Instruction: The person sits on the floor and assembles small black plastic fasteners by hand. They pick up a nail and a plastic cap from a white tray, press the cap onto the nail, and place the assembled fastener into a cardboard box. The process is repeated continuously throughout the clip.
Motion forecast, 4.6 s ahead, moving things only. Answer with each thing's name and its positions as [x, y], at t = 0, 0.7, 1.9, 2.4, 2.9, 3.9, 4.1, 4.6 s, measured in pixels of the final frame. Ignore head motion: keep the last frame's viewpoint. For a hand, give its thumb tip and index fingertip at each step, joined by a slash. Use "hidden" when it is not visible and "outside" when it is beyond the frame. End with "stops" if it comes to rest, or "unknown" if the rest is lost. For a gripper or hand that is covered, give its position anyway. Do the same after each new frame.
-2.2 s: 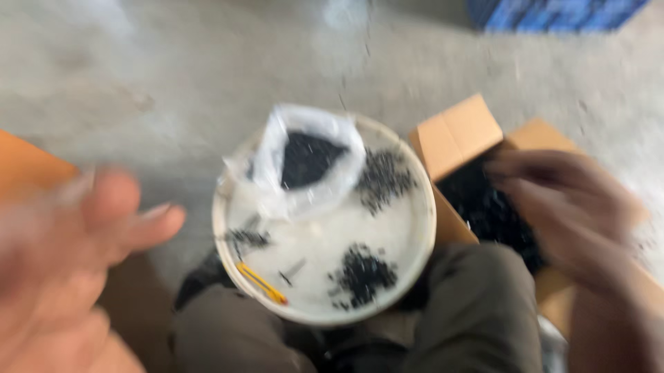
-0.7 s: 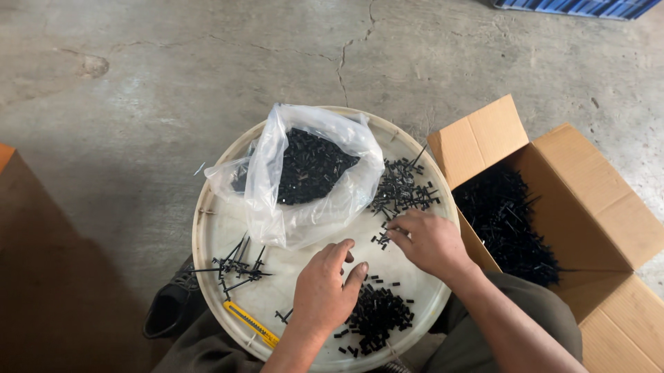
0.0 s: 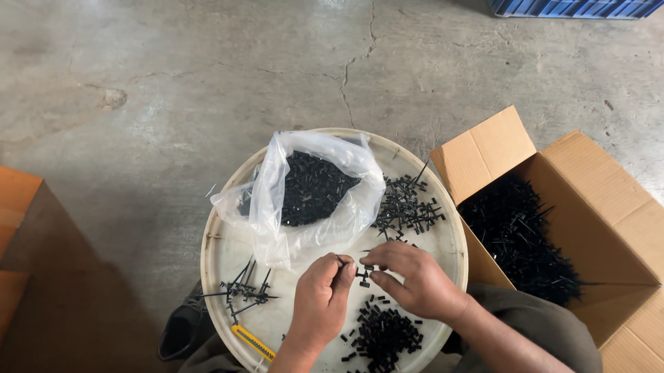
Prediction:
black plastic sprue with caps: [363, 276] [354, 264] [371, 271] [362, 261] [249, 256] hidden hidden hidden
black plastic sprue with caps: hidden hidden [406, 232] [406, 232] [406, 232] [363, 279] [365, 279] [361, 272]
left hand: [354, 264]/[350, 267] [354, 266]/[346, 261] [371, 270]/[358, 276] [362, 263]/[350, 274] [258, 269]/[244, 274] [372, 286]/[364, 278] [362, 283]/[361, 277] [363, 288]/[360, 278]
right hand: [373, 273]/[367, 257] [387, 259]/[377, 260] [369, 253]/[373, 265] [364, 266]/[369, 275] [373, 301]/[366, 295] [366, 279]/[372, 274] [367, 279]/[368, 265] [370, 277]/[372, 273]

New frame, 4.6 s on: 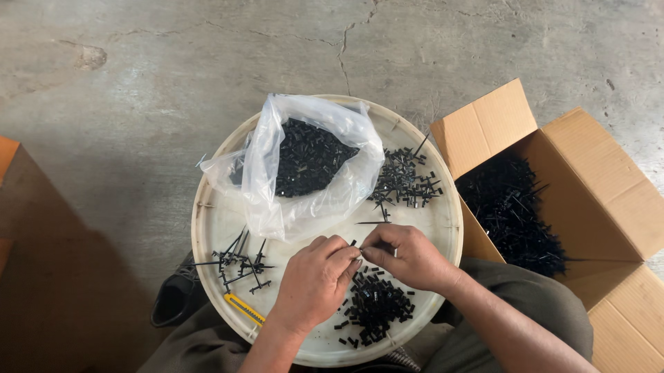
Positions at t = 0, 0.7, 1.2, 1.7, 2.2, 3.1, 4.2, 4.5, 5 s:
black plastic sprue with caps: [358, 249] [362, 255] [355, 245] [329, 244] [360, 256] [300, 247] hidden hidden hidden
black plastic sprue with caps: [382, 217] [382, 217] [382, 217] [382, 217] [382, 217] [382, 217] [363, 260] stops
left hand: [360, 264]/[357, 255] [358, 260]/[355, 252] [356, 256]/[350, 246] [326, 231]/[325, 254] [356, 251]/[347, 257] [309, 242]/[303, 255] [361, 263]/[357, 254] [352, 256]/[348, 253] [355, 256]/[350, 254]
right hand: [366, 254]/[369, 250] [366, 251]/[367, 245] [364, 242]/[359, 252] [379, 234]/[379, 244] [360, 246]/[367, 254] [340, 295]/[351, 292] [367, 254]/[365, 252] [364, 243]/[366, 240] [363, 244]/[365, 243]

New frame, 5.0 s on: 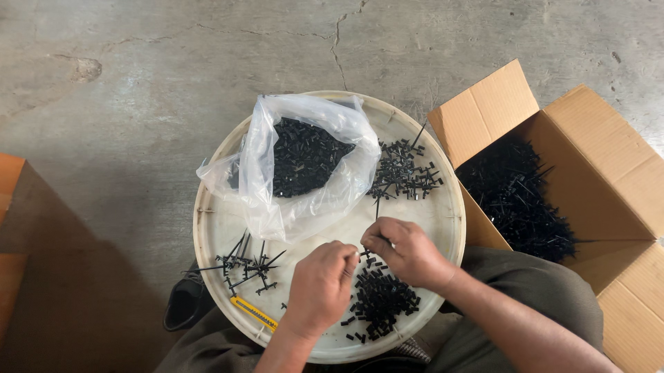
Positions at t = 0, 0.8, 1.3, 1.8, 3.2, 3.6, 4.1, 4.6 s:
black plastic sprue with caps: [366, 255] [338, 258] [354, 255] [348, 248] hidden hidden hidden hidden
black plastic sprue with caps: [379, 195] [379, 195] [379, 195] [379, 195] [372, 200] [348, 240] [350, 254] [345, 247]
left hand: [358, 255]/[353, 253] [334, 236]/[333, 259] [347, 240]/[341, 258] [346, 243]/[337, 251] [311, 249]/[291, 234] [351, 253]/[340, 240] [343, 246]/[341, 248] [342, 247]/[336, 246]
right hand: [367, 242]/[370, 241] [361, 266]/[365, 260] [364, 253]/[359, 244] [378, 240]/[369, 242] [375, 204]/[381, 202] [362, 233]/[366, 238] [357, 253]/[355, 242] [364, 239]/[360, 249]

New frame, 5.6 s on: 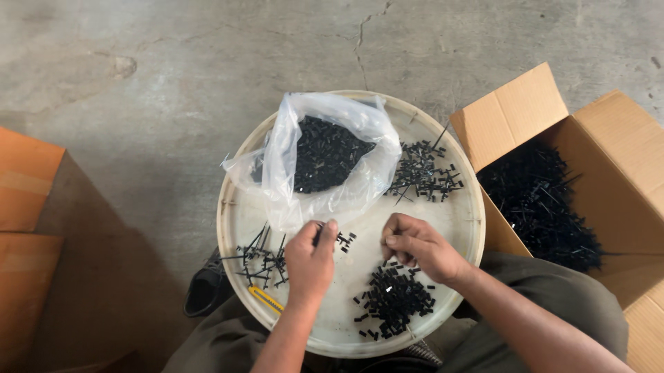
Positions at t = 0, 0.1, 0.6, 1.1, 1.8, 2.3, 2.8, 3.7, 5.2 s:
black plastic sprue with caps: [341, 241] [351, 241] [377, 254] [365, 245] [274, 231] hidden hidden hidden hidden
black plastic sprue with caps: hidden hidden hidden hidden hidden hidden [396, 200] [355, 270] [363, 243]
bare black plastic sprue: [303, 295] [303, 295] [303, 295] [303, 295] [303, 295] [303, 295] [319, 284] [281, 276] [281, 276]
left hand: [331, 220]/[329, 237] [342, 229]/[336, 242] [379, 255]/[366, 262] [365, 237]/[352, 250] [277, 234]/[266, 238] [316, 220]/[299, 217] [346, 293]/[330, 280] [362, 242]/[350, 264] [362, 245]/[354, 241]
right hand: [386, 237]/[384, 241] [385, 238]/[376, 238] [379, 222]/[381, 239] [368, 251]/[377, 253] [386, 272]/[387, 269] [396, 220]/[391, 186] [386, 225]/[391, 196] [383, 291]/[365, 283] [380, 240]/[374, 244]

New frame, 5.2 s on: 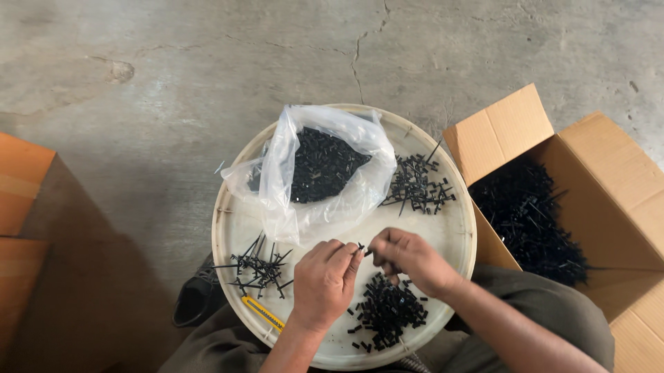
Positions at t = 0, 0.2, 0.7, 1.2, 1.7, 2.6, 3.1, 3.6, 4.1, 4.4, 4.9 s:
black plastic sprue with caps: [363, 250] [368, 254] [344, 255] [369, 261] [361, 250] [259, 241] hidden hidden hidden hidden hidden
black plastic sprue with caps: hidden hidden hidden hidden hidden [435, 184] [404, 215] [402, 225] [399, 206] [410, 193] [374, 267]
left hand: [363, 252]/[355, 247] [367, 259]/[359, 259] [340, 237]/[334, 255] [369, 256]/[352, 267] [362, 251]/[346, 263] [269, 241]/[246, 231] [350, 280]/[335, 256] [344, 277]/[334, 261] [353, 273]/[342, 254] [358, 269]/[343, 249] [376, 284]/[377, 274]
right hand: [379, 248]/[373, 252] [368, 263]/[375, 262] [381, 246]/[375, 245] [370, 248]/[376, 252] [366, 255]/[366, 264] [429, 195]/[432, 174] [417, 214]/[417, 207] [414, 225]/[414, 215] [418, 214]/[419, 205] [411, 216]/[412, 203] [384, 269]/[380, 259]

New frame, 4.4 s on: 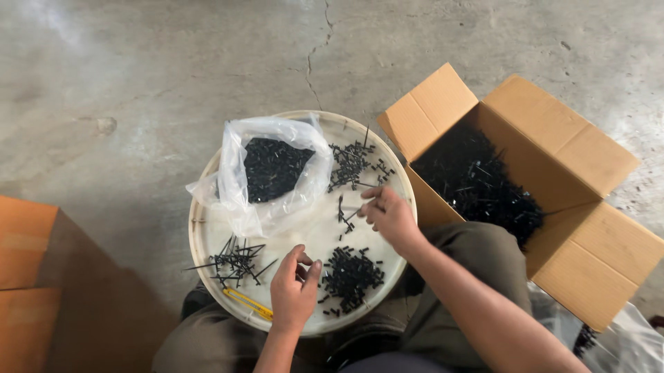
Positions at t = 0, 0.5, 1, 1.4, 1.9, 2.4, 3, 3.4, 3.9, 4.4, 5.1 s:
black plastic sprue with caps: [361, 185] [334, 256] [320, 255] [329, 254] [328, 255] [321, 252] [333, 258] [324, 265] [328, 268] [326, 261] [327, 256]
left hand: [321, 260]/[306, 245] [339, 271]/[337, 262] [323, 259]/[318, 261] [324, 257]/[320, 258] [323, 255]/[321, 258] [319, 253]/[316, 254] [327, 255]/[321, 264] [320, 252]/[319, 270] [321, 251]/[316, 269] [314, 248]/[312, 267] [318, 250]/[309, 266]
right hand: [365, 205]/[365, 194] [343, 256]/[338, 247] [343, 255]/[337, 244] [342, 266]/[339, 257] [342, 255]/[338, 245] [355, 239]/[350, 240] [337, 266]/[348, 267] [332, 275]/[347, 271] [338, 271]/[342, 267] [340, 258]/[335, 253] [341, 250]/[338, 256]

